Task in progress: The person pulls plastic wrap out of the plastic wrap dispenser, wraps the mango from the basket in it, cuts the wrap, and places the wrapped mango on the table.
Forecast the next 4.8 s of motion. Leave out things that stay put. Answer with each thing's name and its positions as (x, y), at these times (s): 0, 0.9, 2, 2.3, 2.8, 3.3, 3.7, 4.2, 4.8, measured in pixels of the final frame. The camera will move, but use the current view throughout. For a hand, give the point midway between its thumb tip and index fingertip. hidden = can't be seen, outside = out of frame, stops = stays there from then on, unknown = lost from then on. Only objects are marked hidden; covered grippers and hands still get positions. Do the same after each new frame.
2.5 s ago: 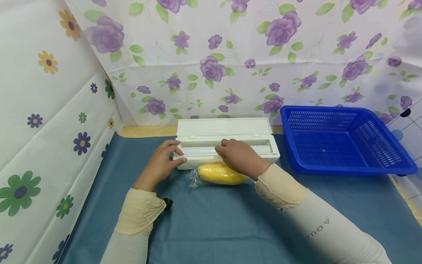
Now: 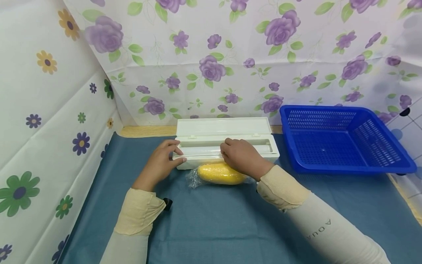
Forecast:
green slide cutter: hidden hidden (234, 153) (235, 153) (236, 153) (238, 154) (240, 153) (242, 153) (245, 154)
right hand: (221, 153) (223, 153) (227, 154) (229, 154) (230, 154) (231, 155) (233, 154) (234, 154) (237, 154)

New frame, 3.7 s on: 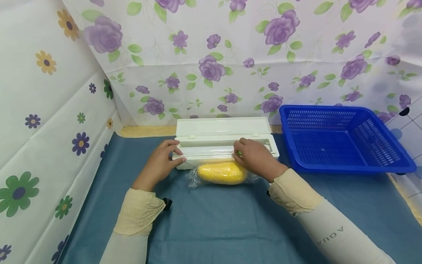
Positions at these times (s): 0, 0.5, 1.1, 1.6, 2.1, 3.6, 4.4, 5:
green slide cutter: (239, 153) (241, 153) (244, 154) (247, 154) (249, 154) (255, 154) (256, 154) (259, 154)
right hand: (232, 154) (234, 154) (237, 154) (239, 153) (242, 153) (246, 153) (247, 153) (250, 152)

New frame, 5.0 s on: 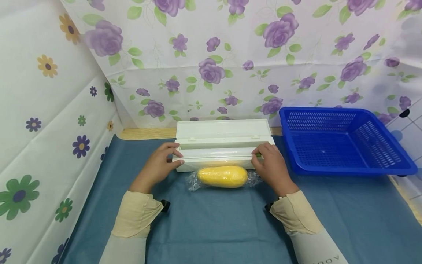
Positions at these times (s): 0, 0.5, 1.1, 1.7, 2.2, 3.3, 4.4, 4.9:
green slide cutter: (259, 155) (262, 155) (266, 155) (267, 155) stops
right hand: (250, 154) (253, 154) (257, 154) stops

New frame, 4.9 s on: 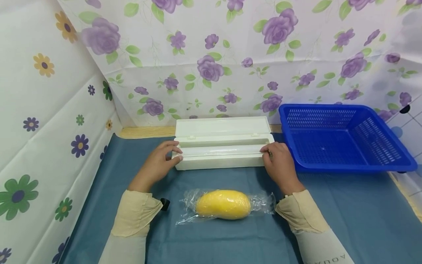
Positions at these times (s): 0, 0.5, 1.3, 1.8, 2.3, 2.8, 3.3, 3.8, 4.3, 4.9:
yellow mango in plastic wrap: (224, 205) (224, 205) (224, 205) (224, 196) stops
left hand: (180, 155) (182, 155) (206, 177) (202, 195) (203, 207) (211, 184) (218, 172) (221, 177) (222, 175) (223, 185)
right hand: (260, 151) (259, 151) (244, 171) (250, 184) (253, 199) (241, 176) (219, 171) (220, 178) (219, 181) (221, 187)

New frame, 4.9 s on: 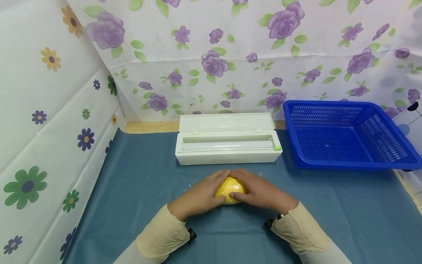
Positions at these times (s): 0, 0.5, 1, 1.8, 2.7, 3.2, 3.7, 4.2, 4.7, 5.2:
yellow mango in plastic wrap: (228, 190) (228, 190) (229, 190) (231, 184) (235, 175) (236, 174) (238, 174) (244, 176) (242, 177) (236, 176)
left hand: (226, 181) (224, 185) (223, 187) (225, 182) (231, 174) (231, 173) (232, 173) (236, 176) (235, 177) (229, 173)
right hand: (224, 182) (227, 185) (228, 186) (228, 170) (230, 163) (233, 162) (241, 155) (251, 154) (247, 154) (234, 159)

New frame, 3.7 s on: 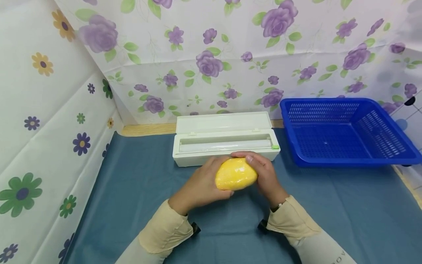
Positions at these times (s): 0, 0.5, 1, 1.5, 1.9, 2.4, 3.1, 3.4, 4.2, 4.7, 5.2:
yellow mango in plastic wrap: (235, 174) (241, 176) (240, 178) (233, 176) (232, 169) (232, 167) (232, 164) (232, 164) (232, 162) (231, 162) (226, 167)
left hand: (230, 174) (233, 176) (232, 178) (226, 173) (221, 169) (217, 167) (215, 163) (215, 163) (217, 159) (212, 148) (209, 150)
right hand: (238, 155) (248, 154) (244, 154) (231, 159) (236, 154) (237, 153) (241, 149) (241, 149) (243, 147) (241, 148) (235, 153)

